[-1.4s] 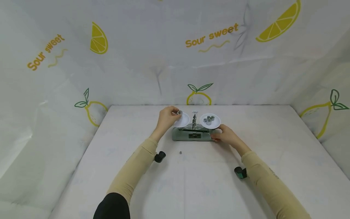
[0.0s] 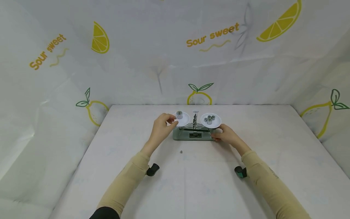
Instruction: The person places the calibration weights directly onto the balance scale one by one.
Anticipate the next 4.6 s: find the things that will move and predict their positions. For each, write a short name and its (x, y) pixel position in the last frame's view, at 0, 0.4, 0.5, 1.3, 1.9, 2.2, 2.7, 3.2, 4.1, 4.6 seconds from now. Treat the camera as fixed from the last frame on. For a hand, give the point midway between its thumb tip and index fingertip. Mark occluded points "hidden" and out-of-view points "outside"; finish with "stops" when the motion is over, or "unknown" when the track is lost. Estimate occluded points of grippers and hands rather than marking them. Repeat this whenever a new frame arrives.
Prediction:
tiny silver calibration weight: (182, 152) (182, 152) (182, 152) (182, 152) (181, 152) (182, 151) (181, 144) (182, 134) (180, 119) (180, 120)
left hand: (181, 121) (184, 131) (184, 135) (185, 151) (185, 152) (185, 150) (186, 143) (186, 134) (184, 119) (183, 120)

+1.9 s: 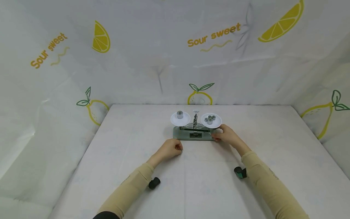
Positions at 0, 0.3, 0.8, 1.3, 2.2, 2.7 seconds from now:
tiny silver calibration weight: (182, 151) (182, 151) (182, 144) (182, 134) (180, 119) (180, 120)
left hand: (185, 152) (185, 150) (186, 143) (187, 134) (184, 119) (183, 120)

